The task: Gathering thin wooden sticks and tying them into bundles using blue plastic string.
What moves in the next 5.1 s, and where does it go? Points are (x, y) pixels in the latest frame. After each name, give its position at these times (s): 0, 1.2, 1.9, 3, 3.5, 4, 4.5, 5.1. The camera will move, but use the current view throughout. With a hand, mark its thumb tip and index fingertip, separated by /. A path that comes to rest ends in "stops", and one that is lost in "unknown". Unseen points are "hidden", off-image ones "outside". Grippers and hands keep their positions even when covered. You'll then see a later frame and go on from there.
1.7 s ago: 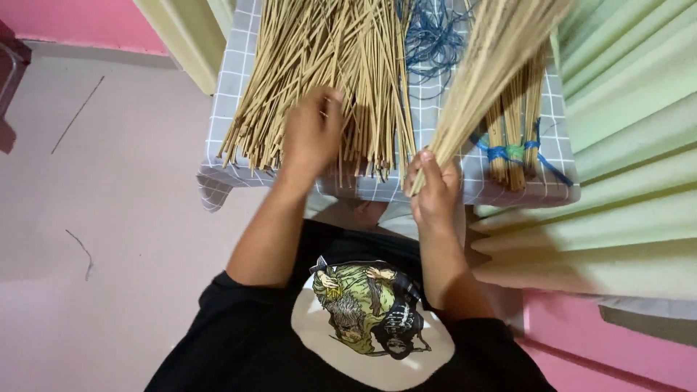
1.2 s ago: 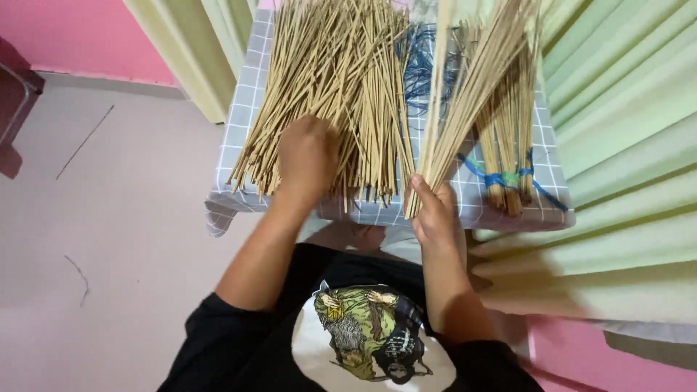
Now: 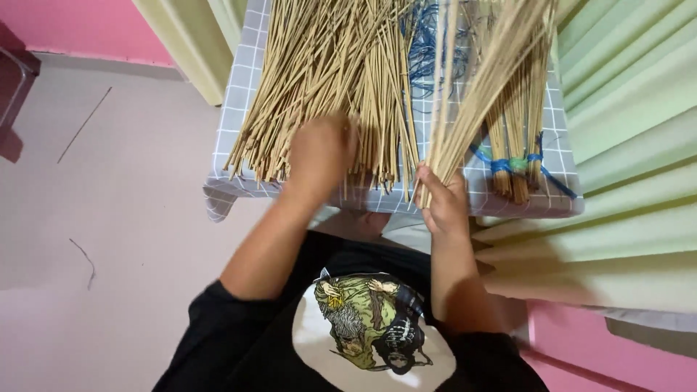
bunch of thin wooden sticks: (479, 87) (463, 83) (485, 87) (537, 97) (508, 101) (465, 107) (489, 99) (458, 110)
left hand: (354, 129)/(347, 136) (400, 161)/(403, 154) (339, 104)/(327, 109) (320, 98)/(324, 103) (324, 90)/(319, 96) (368, 122)/(377, 131) (322, 96)/(313, 114) (407, 191)/(405, 181)
right hand: (423, 163)/(422, 168) (403, 162)/(402, 173) (422, 156)/(424, 160) (455, 155)/(456, 148) (440, 160)/(441, 153) (411, 162)/(411, 171) (446, 156)/(436, 158) (418, 156)/(410, 151)

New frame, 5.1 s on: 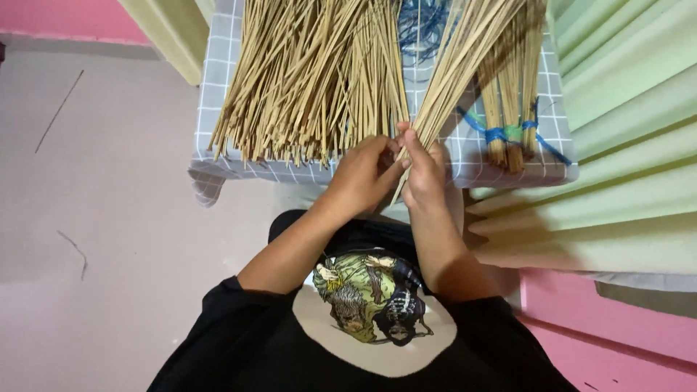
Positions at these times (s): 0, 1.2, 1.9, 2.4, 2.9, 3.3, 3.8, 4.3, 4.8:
bunch of thin wooden sticks: (452, 76) (481, 70) (435, 65) (509, 65) (506, 65) (474, 64) (410, 69) (427, 78) (560, 52)
single thin wooden stick: hidden hidden hidden hidden hidden hidden hidden (356, 64) (312, 75)
left hand: (400, 165)/(397, 155) (311, 74)/(306, 86) (384, 160)/(397, 154) (332, 118)/(339, 113) (307, 84)/(302, 92) (354, 108)/(353, 106) (390, 141)/(391, 127) (374, 127)/(380, 121) (319, 113)/(324, 106)
right hand: (411, 128)/(402, 123) (435, 128)/(429, 122) (401, 132)/(396, 132) (452, 125)/(443, 120) (447, 130)/(441, 126) (429, 124)/(418, 121) (386, 149)/(387, 152) (386, 149)/(386, 138) (513, 58)/(512, 58)

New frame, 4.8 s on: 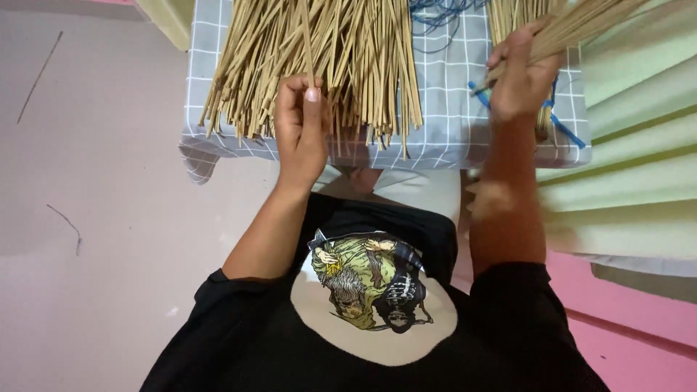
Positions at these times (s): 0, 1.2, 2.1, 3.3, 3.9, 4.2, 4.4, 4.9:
bunch of thin wooden sticks: (572, 27) (481, 56) (492, 29) (514, 23) (452, 53) (456, 47) (491, 46) (449, 51)
left hand: (315, 92)/(321, 85) (265, 33)/(271, 26) (351, 46)/(318, 8) (307, 65)/(306, 68) (392, 158)/(394, 135) (376, 146)/(380, 130) (329, 89)/(330, 83) (393, 154)/(393, 138)
right hand: (522, 34)/(520, 34) (462, 65)/(455, 68) (461, 65)/(459, 62) (446, 115)/(442, 111) (405, 126)/(399, 120) (406, 128)/(407, 119) (436, 119)/(434, 106) (403, 127)/(402, 127)

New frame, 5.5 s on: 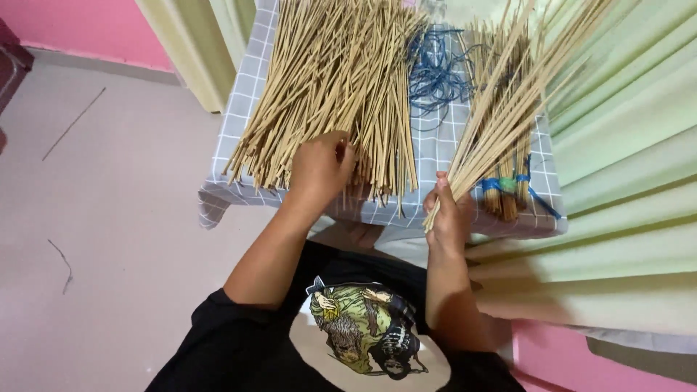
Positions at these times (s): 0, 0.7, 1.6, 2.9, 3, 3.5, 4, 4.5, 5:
bunch of thin wooden sticks: (506, 103) (446, 121) (455, 119) (467, 129) (445, 131) (488, 118) (452, 135) (418, 131) (543, 118)
left hand: (345, 149)/(348, 141) (400, 186)/(404, 179) (401, 175)/(402, 167) (397, 177)/(398, 170) (403, 183)/(409, 177) (349, 94)/(346, 102) (409, 200)/(407, 176) (399, 183)/(408, 185) (345, 152)/(358, 148)
right hand: (443, 178)/(439, 174) (391, 196)/(394, 193) (406, 182)/(408, 176) (419, 182)/(411, 183) (405, 190)/(400, 193) (430, 178)/(427, 182) (421, 182)/(405, 186) (400, 196)/(390, 204) (472, 163)/(460, 165)

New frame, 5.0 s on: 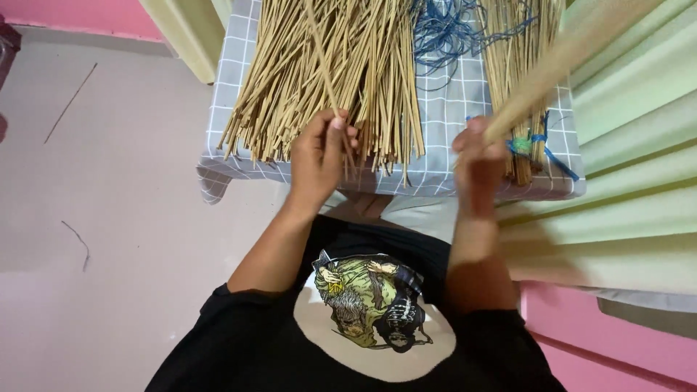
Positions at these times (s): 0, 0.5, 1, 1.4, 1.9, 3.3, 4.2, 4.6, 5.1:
bunch of thin wooden sticks: (555, 68) (525, 77) (533, 76) (535, 78) (441, 94) (500, 83) (437, 88) (521, 76) (509, 81)
single thin wooden stick: (325, 71) (318, 51) hidden hidden hidden hidden hidden hidden hidden
left hand: (336, 121)/(350, 116) (321, 87)/(333, 86) (330, 47)/(326, 51) (364, 91)/(366, 89) (400, 155)/(407, 144) (291, 79)/(291, 82) (357, 138)/(371, 142) (246, 59)/(251, 65) (299, 54)/(293, 62)
right hand: (476, 124)/(463, 128) (471, 117)/(463, 115) (473, 116)/(468, 114) (481, 123)/(477, 114) (407, 159)/(394, 165) (443, 150)/(431, 150) (394, 167)/(387, 172) (450, 149)/(445, 147) (444, 148)/(437, 146)

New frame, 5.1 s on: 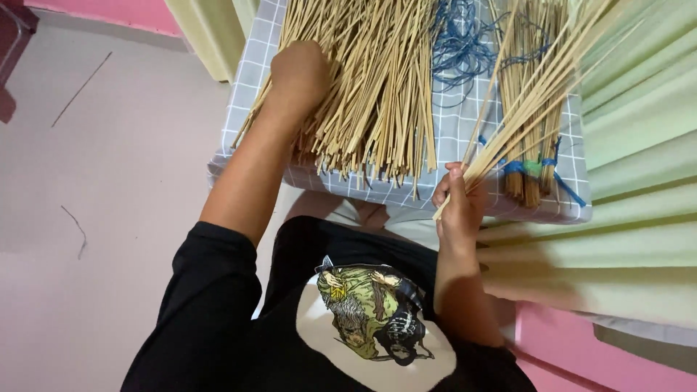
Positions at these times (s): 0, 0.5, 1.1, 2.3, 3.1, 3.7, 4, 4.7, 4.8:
bunch of thin wooden sticks: (525, 109) (449, 130) (501, 100) (434, 121) (526, 114) (474, 126) (463, 130) (455, 129) (494, 122)
single thin wooden stick: hidden hidden hidden hidden hidden hidden hidden (370, 74) (335, 52)
left hand: (316, 65)/(310, 72) (407, 180)/(411, 166) (280, 71)/(290, 79) (398, 177)/(407, 178) (294, 89)/(296, 89) (345, 145)/(346, 140) (346, 146)/(350, 140) (358, 125)/(369, 145) (325, 82)/(335, 104)
right hand: (455, 169)/(448, 166) (405, 189)/(400, 184) (438, 175)/(430, 170) (402, 196)/(390, 193) (459, 178)/(448, 175) (435, 176)/(419, 176) (424, 186)/(405, 187) (417, 183)/(400, 187) (442, 176)/(423, 182)

